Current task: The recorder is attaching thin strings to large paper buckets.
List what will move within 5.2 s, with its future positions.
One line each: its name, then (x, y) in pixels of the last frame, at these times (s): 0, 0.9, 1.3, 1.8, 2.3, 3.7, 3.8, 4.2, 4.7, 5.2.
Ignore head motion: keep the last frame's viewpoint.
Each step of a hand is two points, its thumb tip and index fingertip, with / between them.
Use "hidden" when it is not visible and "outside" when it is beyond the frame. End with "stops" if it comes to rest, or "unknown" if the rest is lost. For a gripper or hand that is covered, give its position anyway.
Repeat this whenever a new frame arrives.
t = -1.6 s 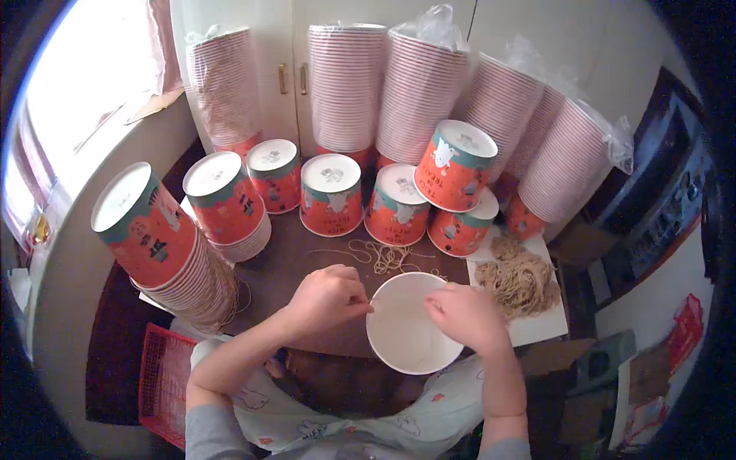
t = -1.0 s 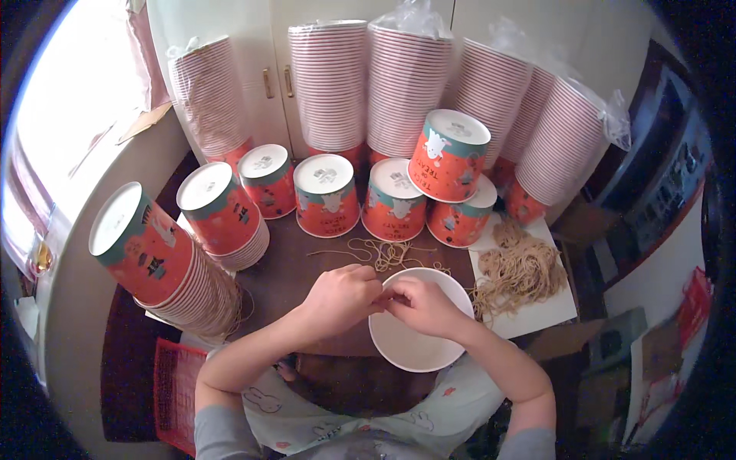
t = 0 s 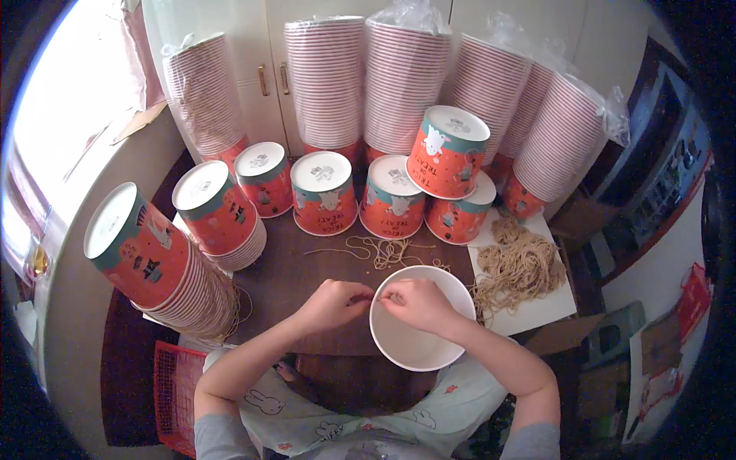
orange Halloween paper bucket: (422, 320) (423, 297) (414, 301) stops
thin twine string: (377, 298) (359, 306) (389, 295) (388, 297) (387, 290) (376, 315) (376, 314) (379, 313) (379, 312) (375, 317)
left hand: (366, 304)/(373, 294) (315, 295)/(318, 297) (380, 305)/(385, 297) (381, 301)/(383, 304) (371, 302)/(369, 304) (364, 324)/(367, 313) (364, 322)/(368, 311) (367, 321)/(375, 307) (371, 316)/(373, 307) (375, 318)/(376, 323)
right hand: (385, 301)/(386, 297) (396, 344)/(404, 309) (405, 296)/(398, 293) (394, 306)/(391, 300) (395, 327)/(401, 328) (384, 316)/(388, 311) (383, 317)/(388, 312) (385, 316)/(387, 309) (384, 315)/(386, 310) (389, 312)/(386, 298)

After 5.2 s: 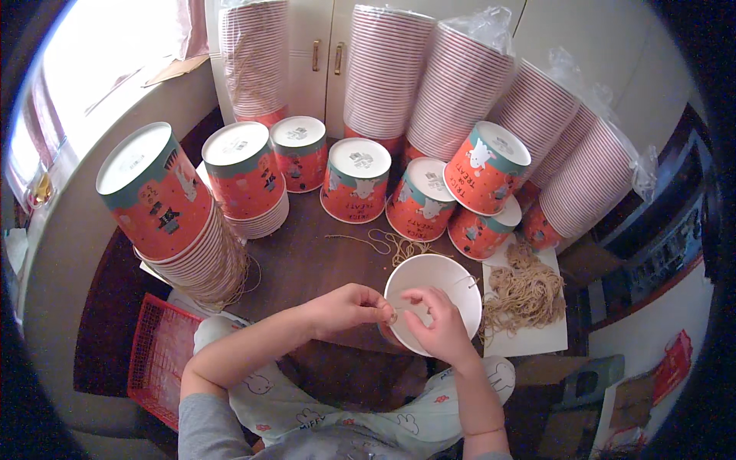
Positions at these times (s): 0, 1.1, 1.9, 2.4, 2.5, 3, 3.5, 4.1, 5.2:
thin twine string: (393, 314) (397, 313) (396, 315) (402, 320) (402, 320) (403, 320) (407, 311) (407, 299) (431, 270)
left hand: (394, 315)/(392, 320) (388, 314)/(400, 310) (383, 304)/(388, 292) (391, 321)/(392, 319) (392, 319)/(393, 317) (393, 316)/(393, 313) (393, 323)/(396, 312) (400, 307)/(394, 299) (371, 324)/(373, 317)
right hand: (407, 312)/(407, 297) (402, 312)/(409, 310) (404, 322)/(408, 317) (406, 323)/(412, 317) (405, 323)/(411, 317) (408, 323)/(415, 319) (415, 313)/(421, 301) (417, 296)/(423, 288) (465, 242)/(481, 237)

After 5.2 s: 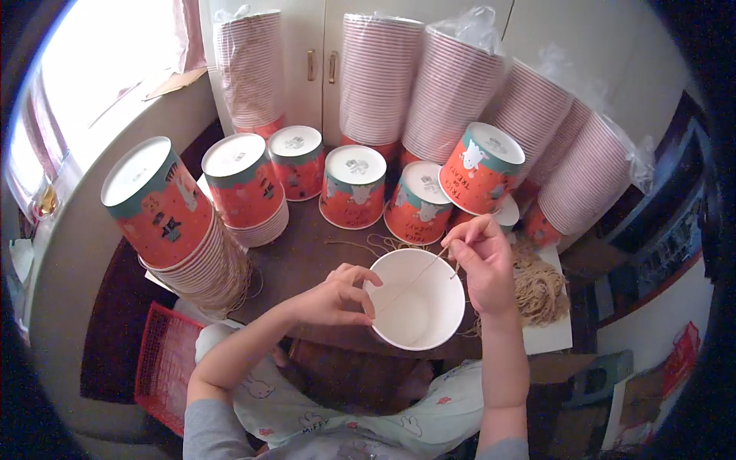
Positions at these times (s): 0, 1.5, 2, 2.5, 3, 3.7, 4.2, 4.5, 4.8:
orange Halloween paper bucket: (414, 299) (421, 300) (415, 302) (157, 80) (146, 149) (158, 195) (154, 201) stops
thin twine string: (423, 271) (452, 271) (431, 335) (249, 281) hidden hidden hidden hidden hidden
left hand: (368, 326)/(370, 319) (364, 329)/(368, 323) (379, 285)/(369, 285) (102, 220)/(91, 239) (123, 222)/(118, 226) (157, 182)/(143, 150) (248, 206)/(242, 167) (340, 192)/(338, 181) (302, 150)/(298, 150)
right hand: (454, 242)/(469, 237) (464, 257)/(469, 249) (455, 319)/(448, 311) (300, 309)/(282, 306) (213, 279)/(204, 268) (231, 318)/(217, 308) (345, 402)/(332, 392) (364, 373)/(356, 363) (375, 363)/(368, 353)

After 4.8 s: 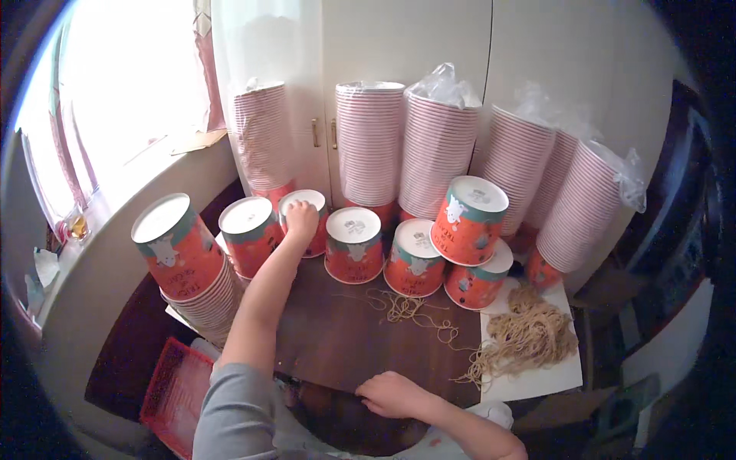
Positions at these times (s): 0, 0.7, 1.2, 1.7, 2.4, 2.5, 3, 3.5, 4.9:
orange Halloween paper bucket: (305, 224) (328, 199) (396, 308) (374, 330) (366, 333) (354, 347) (348, 385) (342, 395) (359, 366)
left hand: (311, 211)/(307, 211) (279, 216)/(272, 218) (334, 311)/(330, 316) (344, 323)/(354, 317) (326, 314)/(329, 310) (325, 311)/(325, 308) (344, 348)/(343, 339) (343, 374)/(342, 362) (329, 339)/(331, 332)
right hand: (367, 403)/(362, 394) (415, 335)/(414, 317) (442, 332)/(440, 308) (399, 385)/(434, 311) (373, 406)/(404, 357) (383, 401)/(409, 357) (393, 355)/(387, 347) (354, 367)/(352, 362) (369, 268)/(370, 270)

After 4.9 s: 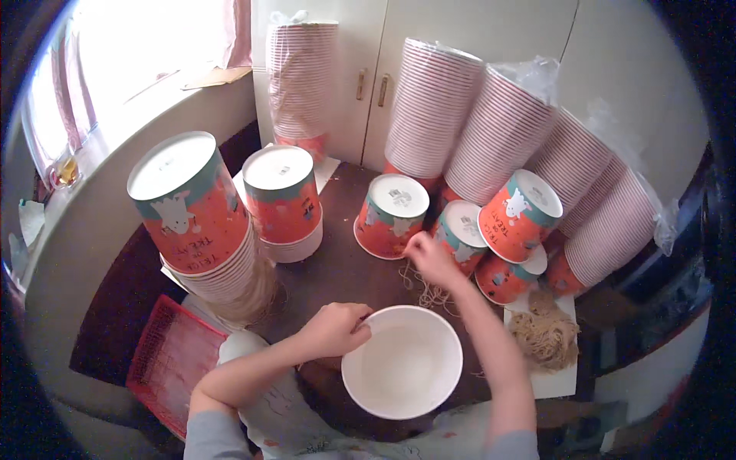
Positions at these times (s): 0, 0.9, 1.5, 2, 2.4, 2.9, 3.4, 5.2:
orange Halloween paper bucket: (401, 361) (436, 337) (436, 337) (436, 337) (435, 338) (434, 338) (433, 338) (444, 348)
thin twine string: (408, 267) (463, 315) (393, 338) (392, 326) (393, 322) (389, 326) (386, 327) (404, 312)
left hand: (369, 328)/(368, 318) (390, 324)/(397, 348) (388, 342)/(388, 345) (389, 327)/(384, 321) (376, 327)/(381, 315) (369, 325)/(380, 312) (377, 328)/(380, 317) (428, 292)/(430, 287)
right hand: (409, 247)/(409, 248) (414, 337)/(419, 333) (403, 341)/(405, 333) (397, 329)/(399, 326) (401, 326)/(402, 324) (397, 328)/(397, 325) (395, 329)/(396, 325) (410, 309)/(411, 297)

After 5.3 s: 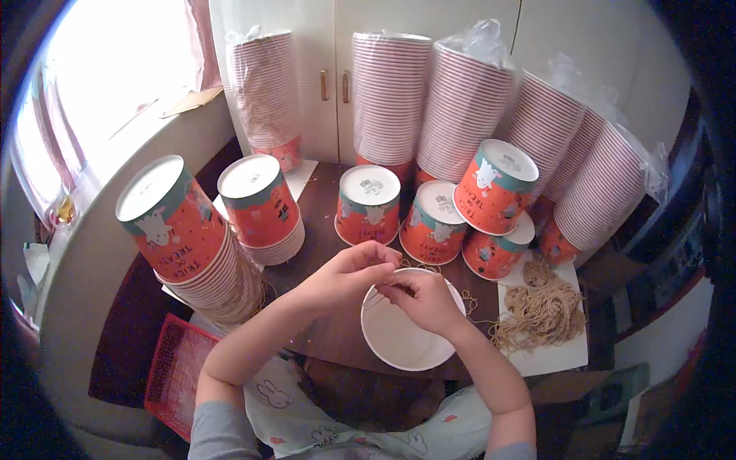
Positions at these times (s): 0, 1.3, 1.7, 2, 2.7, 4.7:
thin twine string: (375, 296) (389, 295) (381, 310) (373, 323) (384, 320) (366, 316)
left hand: (390, 271)/(395, 265) (386, 323)/(389, 322) (379, 308)/(382, 322) (372, 311)/(375, 320) (373, 316)/(367, 307) (365, 328)/(364, 331)
right hand: (383, 291)/(382, 281) (401, 280)/(393, 267) (386, 318)/(393, 311) (382, 328)/(389, 329) (374, 328)/(378, 320) (376, 330)/(379, 326)

